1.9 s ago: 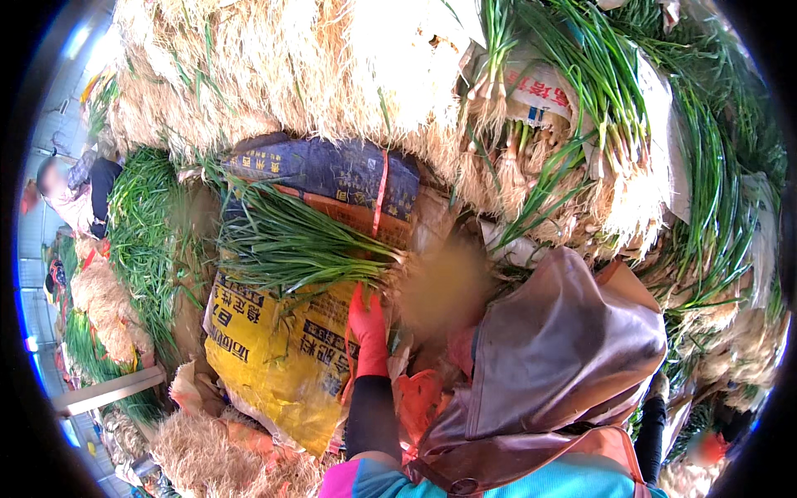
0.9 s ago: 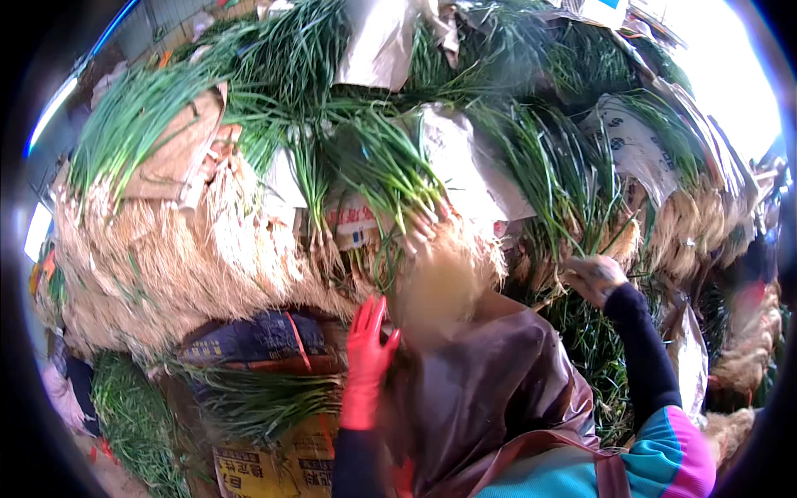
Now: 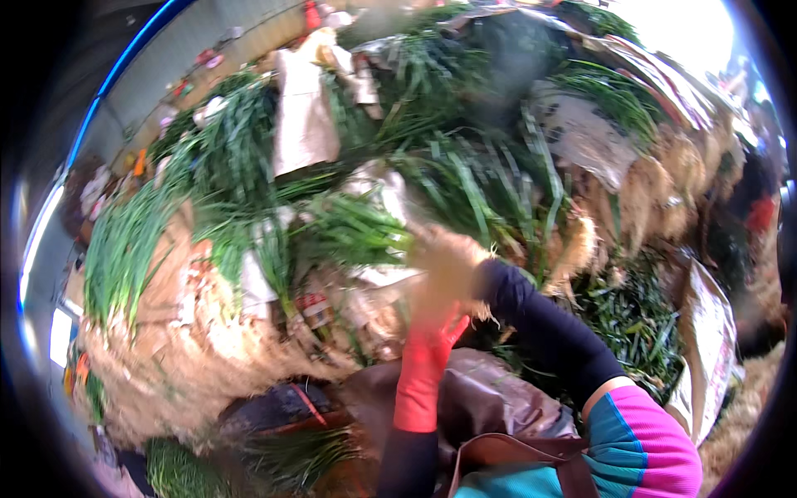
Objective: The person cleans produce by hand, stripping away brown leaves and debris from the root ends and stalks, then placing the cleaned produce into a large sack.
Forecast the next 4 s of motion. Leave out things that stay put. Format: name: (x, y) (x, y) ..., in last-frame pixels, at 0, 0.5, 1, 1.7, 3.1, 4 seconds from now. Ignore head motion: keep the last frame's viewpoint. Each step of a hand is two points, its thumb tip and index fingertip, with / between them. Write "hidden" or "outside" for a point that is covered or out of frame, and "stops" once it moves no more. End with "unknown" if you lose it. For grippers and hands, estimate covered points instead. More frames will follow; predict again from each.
large bunch of green garlic: (386, 239) (430, 302) (466, 328) (453, 331) (421, 307) (455, 297)
left hand: (413, 315)/(428, 295) (456, 314)/(459, 287) (500, 362)/(503, 355) (477, 353)/(476, 327) (442, 332)/(443, 300) (478, 317)/(490, 297)
right hand: (426, 282)/(402, 245) (542, 305)/(522, 303) (523, 298)/(522, 295) (534, 340)/(541, 338) (528, 273)/(535, 272) (525, 296)/(533, 296)

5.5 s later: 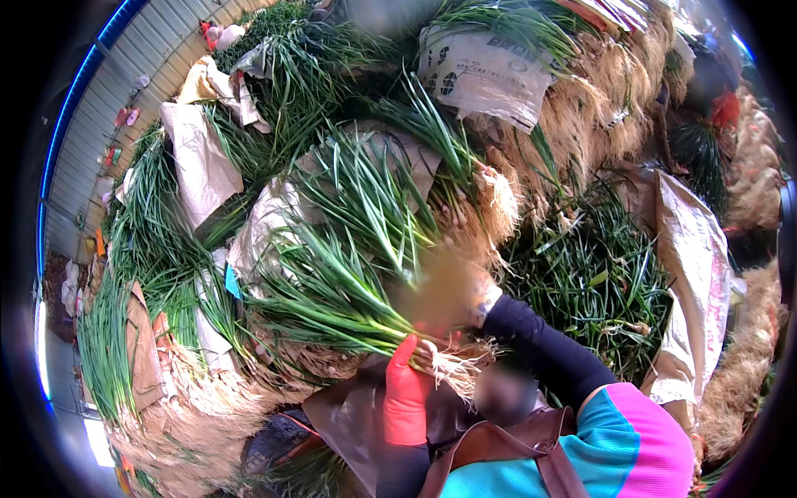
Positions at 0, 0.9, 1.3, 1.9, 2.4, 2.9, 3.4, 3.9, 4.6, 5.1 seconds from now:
large bunch of green garlic: (361, 324) (359, 321) (360, 333) (364, 329) (359, 331) (360, 330) (358, 326) (366, 346) stops
left hand: (411, 336)/(423, 323) (379, 348)/(377, 312) (393, 355)/(389, 319) (395, 350)/(402, 325) (384, 356)/(391, 331) (386, 353)/(392, 328) (368, 361)/(369, 326) (388, 375)/(407, 353) (393, 375)/(408, 353) (389, 381)/(389, 343)
right hand: (428, 297)/(432, 285) (446, 272)/(452, 270) (416, 308)/(410, 300) (445, 312)/(457, 309) (410, 298)/(419, 284) (433, 325)/(432, 320) (409, 313)/(419, 305) (399, 329)/(393, 320) (413, 337)/(395, 314) (419, 351)/(413, 345)

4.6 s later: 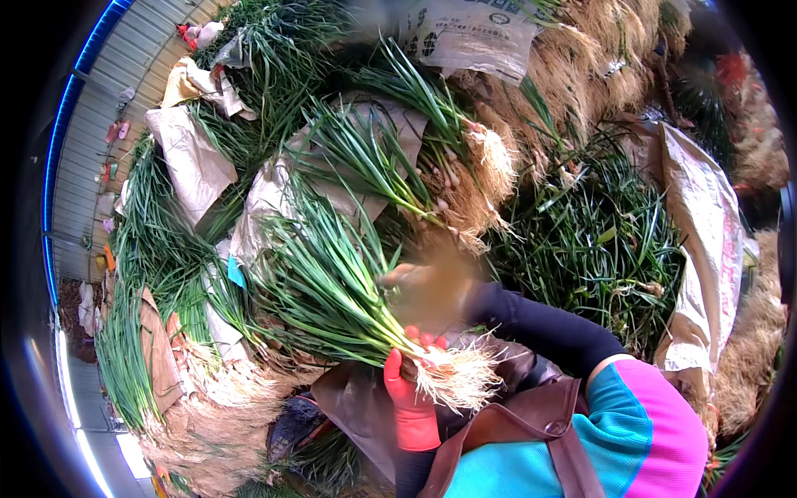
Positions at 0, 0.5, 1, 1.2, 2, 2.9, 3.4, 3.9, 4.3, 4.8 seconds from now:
large bunch of green garlic: (367, 321) (361, 324) (369, 307) (364, 309) (383, 291) (354, 310) (359, 307) (359, 298) (359, 299) (369, 303)
loose handful of green garlic: (380, 174) (380, 174) (389, 177) (385, 228) hidden hidden hidden hidden hidden hidden
left hand: (390, 353)/(404, 328) (386, 360)/(384, 320) (393, 340)/(397, 309) (400, 328)/(413, 304) (420, 325)/(431, 305) (375, 342)/(380, 301) (383, 337)/(398, 306) (373, 342)/(387, 304) (376, 348)/(385, 312) (387, 344)/(395, 310)
right hand: (408, 311)/(388, 289) (417, 325)/(412, 319) (447, 235)/(456, 233) (439, 292)/(445, 285) (438, 281)/(438, 275) (419, 290)/(433, 287) (431, 273)/(441, 267) (413, 288)/(400, 280) (423, 270)/(432, 262) (420, 300)/(423, 299)

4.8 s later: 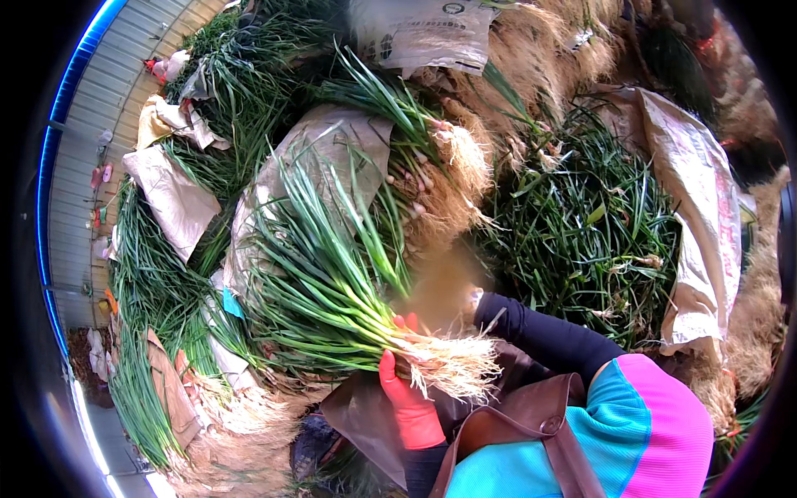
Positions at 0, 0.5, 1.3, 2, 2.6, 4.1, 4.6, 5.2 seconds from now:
large bunch of green garlic: (361, 317) (348, 329) (338, 337) (349, 334) (339, 308) (266, 477) outside (352, 453)
left hand: (384, 356)/(388, 321) (370, 369)/(379, 337) (359, 379)/(367, 345) (378, 370)/(375, 330) (393, 316)/(396, 272) (391, 459)/(344, 422) (303, 494)/(292, 477) (394, 426)/(395, 414)
right hand: (412, 308)/(416, 306) (390, 272)/(396, 291) (383, 301)/(389, 296) (503, 224)/(503, 223) (510, 200)/(476, 172) (371, 475)/(320, 467) (307, 495)/(287, 497) (380, 438)/(371, 433)

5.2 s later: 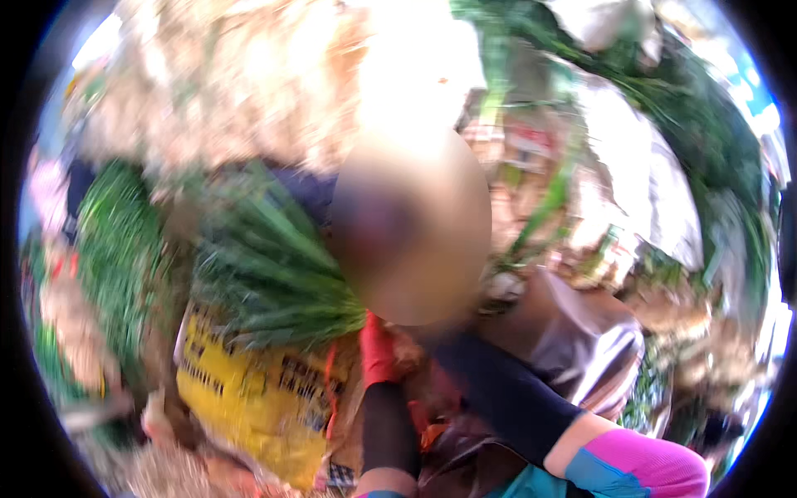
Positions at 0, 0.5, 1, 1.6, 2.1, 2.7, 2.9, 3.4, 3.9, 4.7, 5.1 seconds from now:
large bunch of green garlic: (299, 280) (364, 317) stops
small bunch of green garlic: (678, 242) (678, 242) (678, 242) (704, 229) (717, 246) (737, 274) (737, 274) (737, 274) (737, 274) (732, 284) (724, 296)
single green garlic stalk: hidden hidden hidden (652, 272) (632, 258) (633, 307) (644, 267) (612, 267) (621, 269) (612, 267) hidden
left hand: (356, 308)/(367, 301) (403, 251)/(399, 240) (645, 315)/(632, 301) (648, 309)/(651, 305) (636, 285)/(633, 279) (631, 350)/(630, 354) (637, 332)/(638, 316) (617, 318)/(620, 316) (623, 305)/(620, 319) (624, 303)/(627, 297) (632, 298)/(625, 269)
right hand: (362, 312)/(360, 296) (599, 265)/(597, 250) (653, 297)/(654, 305) (683, 254)/(687, 249) (685, 289)/(687, 280) (611, 317)/(594, 305) (594, 283)/(596, 283) (632, 276)/(616, 274) (620, 286)/(612, 289) (639, 304)/(633, 299) (619, 293)/(616, 299)

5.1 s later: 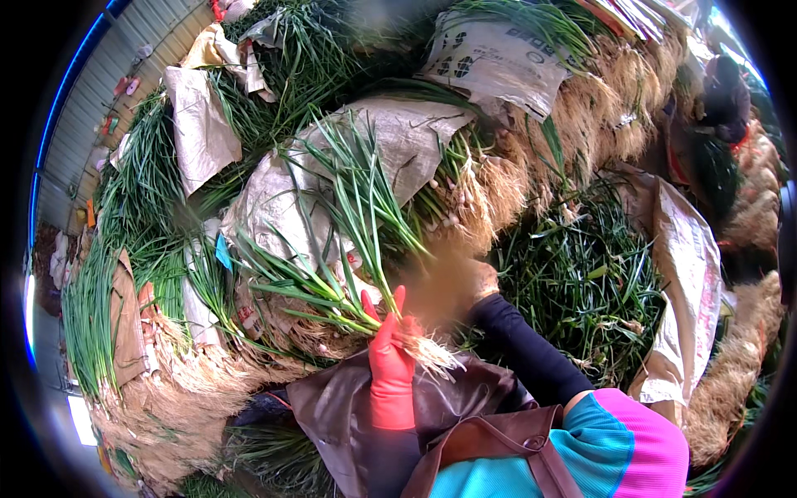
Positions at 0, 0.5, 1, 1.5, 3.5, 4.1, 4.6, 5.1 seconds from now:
small bunch of green garlic: (361, 299) (367, 287) (364, 292) (340, 320) (376, 368) (302, 441) outside (282, 463)
left hand: (395, 316)/(382, 291) (386, 310)/(390, 291) (397, 312)/(405, 304) (370, 350)/(373, 326) (411, 347)/(424, 338) (395, 378)/(399, 344) (250, 486)/(234, 470) (329, 433)/(331, 426)
right hand: (439, 275)/(451, 273) (422, 273)/(440, 265) (425, 290)/(426, 282) (381, 306)/(386, 302) (507, 306)/(516, 296) (594, 259)/(600, 231) (529, 292)/(531, 271) (525, 304)/(523, 285)

